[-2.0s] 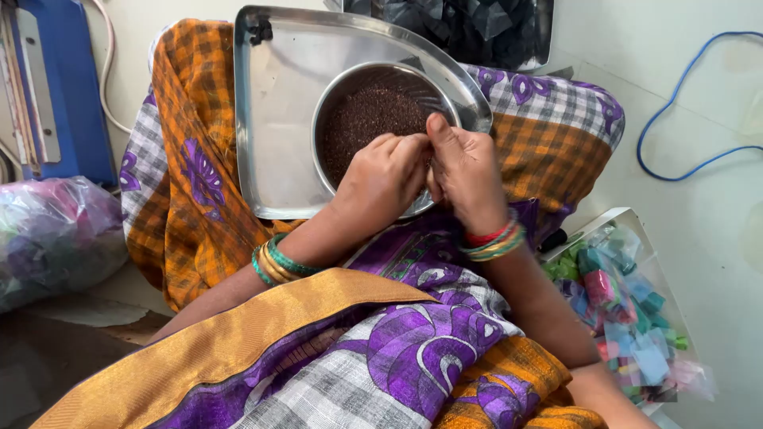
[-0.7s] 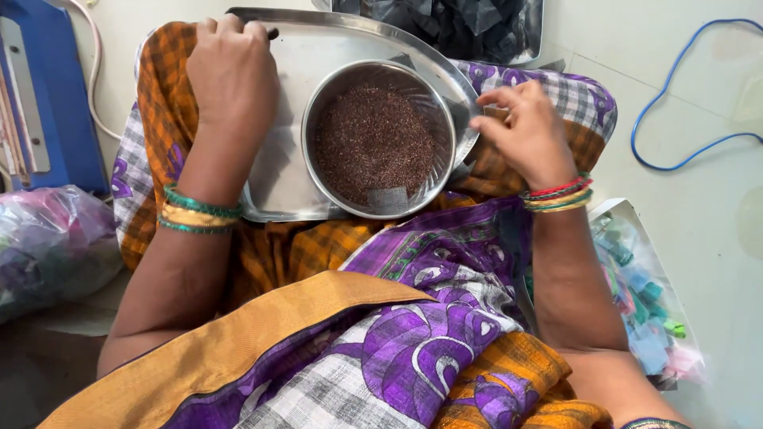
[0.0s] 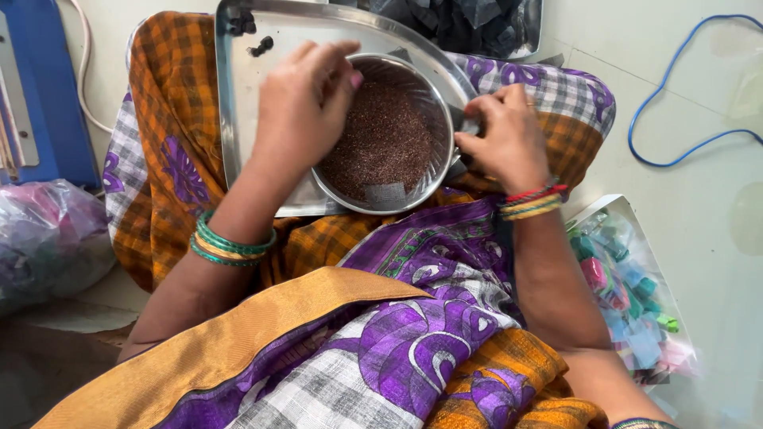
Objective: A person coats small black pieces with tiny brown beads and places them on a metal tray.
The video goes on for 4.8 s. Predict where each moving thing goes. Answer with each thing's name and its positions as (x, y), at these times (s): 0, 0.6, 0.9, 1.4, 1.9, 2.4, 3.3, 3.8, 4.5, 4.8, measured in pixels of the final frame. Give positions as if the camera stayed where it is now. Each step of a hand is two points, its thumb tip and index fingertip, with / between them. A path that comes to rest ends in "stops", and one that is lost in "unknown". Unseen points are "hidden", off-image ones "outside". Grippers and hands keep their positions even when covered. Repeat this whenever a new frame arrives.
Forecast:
small black mesh piece: hidden hidden (453, 177) (451, 174) (467, 153) (352, 86) (377, 120) (376, 119) (378, 120) (380, 139)
left hand: (354, 75)/(353, 49) (378, 113)/(377, 97) (382, 117)/(380, 102) (382, 116)/(381, 101) (423, 128)/(423, 104) (330, 73)/(337, 66) (364, 107)/(374, 96) (363, 105)/(372, 95) (357, 113)/(368, 100) (368, 126)/(369, 107)
right hand: (459, 130)/(473, 117) (466, 146)/(475, 132) (453, 172)/(464, 172) (457, 164)/(465, 161) (485, 144)/(484, 141) (370, 157)/(368, 137) (383, 96)/(365, 93) (389, 100)/(361, 93) (418, 115)/(410, 92) (389, 121)/(387, 112)

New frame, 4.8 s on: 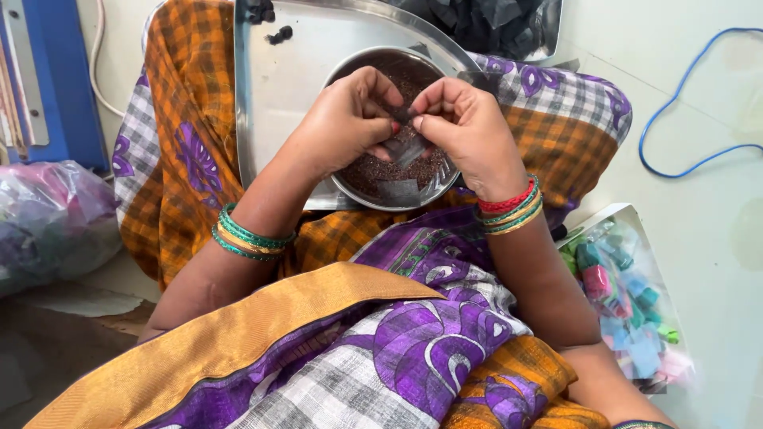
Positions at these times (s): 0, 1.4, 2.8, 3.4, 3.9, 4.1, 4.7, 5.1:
small black mesh piece: (405, 137) (417, 125) (429, 122) (424, 115) (414, 108) (411, 107) (413, 107) (428, 153)
left hand: (395, 123)/(396, 104) (416, 135)/(417, 115) (403, 137)/(383, 105) (418, 130)/(433, 105) (413, 124)/(427, 94) (409, 121)/(427, 94) (408, 118)/(429, 113) (427, 164)/(427, 162)
right hand: (417, 119)/(415, 111) (431, 125)/(432, 121) (438, 125)/(438, 121) (435, 115)/(446, 108) (431, 108)/(442, 103) (430, 116)/(433, 116) (427, 167)/(412, 144) (438, 167)/(433, 148)

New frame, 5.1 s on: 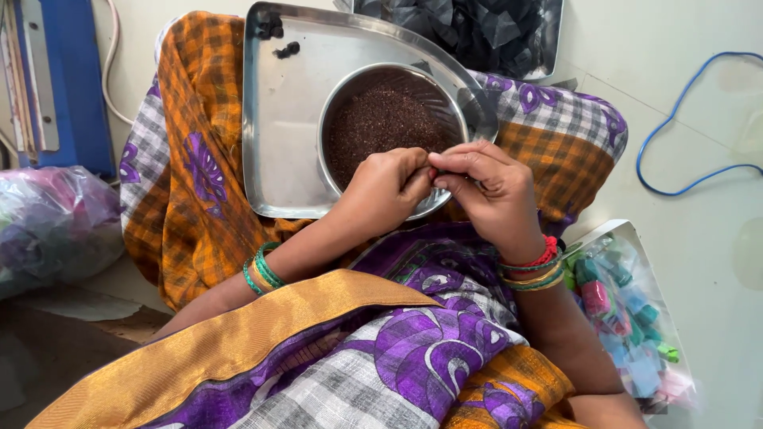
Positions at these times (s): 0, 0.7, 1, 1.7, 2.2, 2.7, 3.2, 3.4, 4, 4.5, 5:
small black mesh piece: (430, 163) (437, 157) (437, 157) (442, 194) (448, 189) (453, 185) (346, 80) (307, 43) (296, 30) stops
small black mesh piece: (404, 201) (404, 201) (404, 201) (404, 201) (404, 201) (404, 201) (404, 201) (401, 203) (440, 168) (405, 115) (412, 142)
left hand: (430, 174)/(430, 172) (429, 167)/(427, 162) (424, 170)/(426, 161) (436, 201)/(432, 216) (448, 197)/(438, 192) (449, 186)/(442, 200) (389, 120)/(394, 118) (305, 49)/(289, 52) (426, 172)/(429, 155) (392, 113)/(396, 101) (402, 129)/(408, 123)
right hand: (440, 177)/(435, 159) (442, 147)/(444, 154) (443, 144)/(441, 160) (447, 197)/(443, 204) (471, 167)/(459, 204) (463, 187)/(456, 175) (428, 162)/(437, 171) (400, 192)/(429, 177) (442, 166)/(447, 156) (412, 189)/(406, 180) (429, 127)/(422, 119)

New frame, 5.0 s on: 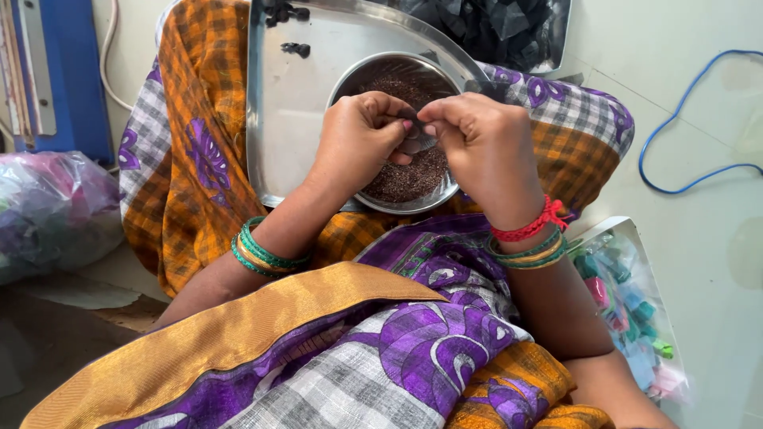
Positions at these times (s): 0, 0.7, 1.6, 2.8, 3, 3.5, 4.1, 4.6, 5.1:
small black mesh piece: (416, 133) (417, 127) (418, 131) (429, 134) (418, 134) (422, 135) (431, 137) (436, 127) (439, 124)
left hand: (406, 120)/(412, 114) (400, 117)/(407, 110) (406, 118)/(410, 113) (399, 123)/(410, 117) (405, 127)/(415, 122) (416, 134)/(417, 123) (419, 146)/(400, 85) (412, 135)/(399, 102) (427, 136)/(441, 115)
right hand: (435, 117)/(428, 109) (459, 115)/(436, 106) (437, 123)/(439, 123) (423, 153)/(421, 117) (429, 138)/(428, 130) (431, 139)/(434, 136) (437, 139)/(427, 122) (448, 131)/(445, 124) (450, 129)/(460, 119)

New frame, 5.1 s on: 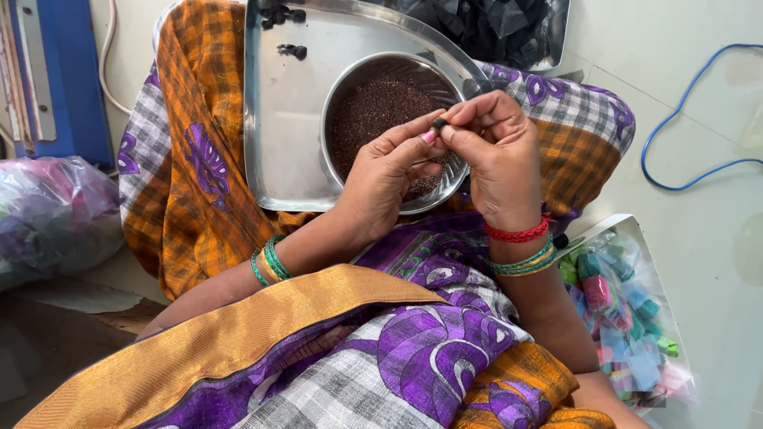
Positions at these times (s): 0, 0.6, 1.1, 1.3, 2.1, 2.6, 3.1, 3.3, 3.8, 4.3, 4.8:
small black mesh piece: (439, 124) (439, 123) (439, 128) (442, 147) (437, 143) (434, 141) hidden hidden hidden hidden hidden
left hand: (427, 136)/(441, 115) (426, 135)/(439, 111) (426, 132)/(437, 131) (435, 143)/(438, 146) (441, 181)/(454, 143) (417, 144)/(411, 141) (432, 160)/(422, 161) (438, 164)/(427, 168) (431, 170)/(436, 162) (440, 167)/(418, 174) (444, 154)/(428, 164)
right hand: (450, 129)/(460, 119) (446, 127)/(468, 117) (439, 140)/(470, 98) (446, 150)/(442, 128) (460, 153)/(453, 140) (442, 158)/(448, 129) (442, 164)/(446, 155) (446, 169)/(447, 163) (466, 141)/(447, 184) (448, 168)/(447, 160) (461, 146)/(436, 173)

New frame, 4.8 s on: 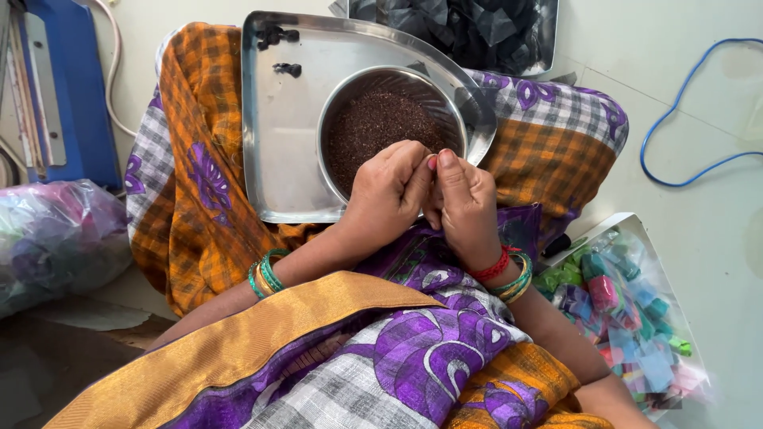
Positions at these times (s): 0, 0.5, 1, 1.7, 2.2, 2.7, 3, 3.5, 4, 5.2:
small black mesh piece: (476, 105) (476, 105) (473, 112) (471, 110) (399, 96) (398, 110) (418, 135) (415, 141) (413, 138) (422, 155)
left hand: (432, 163)/(418, 173) (433, 157)/(414, 158) (290, 65)/(250, 24) (466, 103)/(462, 93) (382, 101)/(374, 96) (389, 114)/(396, 106) (406, 143)/(414, 137) (407, 144)/(415, 142) (394, 142)/(404, 136) (415, 161)/(419, 135)
right hand: (449, 155)/(427, 182) (444, 129)/(433, 170) (481, 104)/(494, 91) (487, 115)/(488, 108) (478, 114)/(475, 96) (406, 182)/(399, 178) (443, 139)/(443, 130) (437, 141)/(420, 131) (455, 134)/(442, 126) (440, 149)/(437, 141)

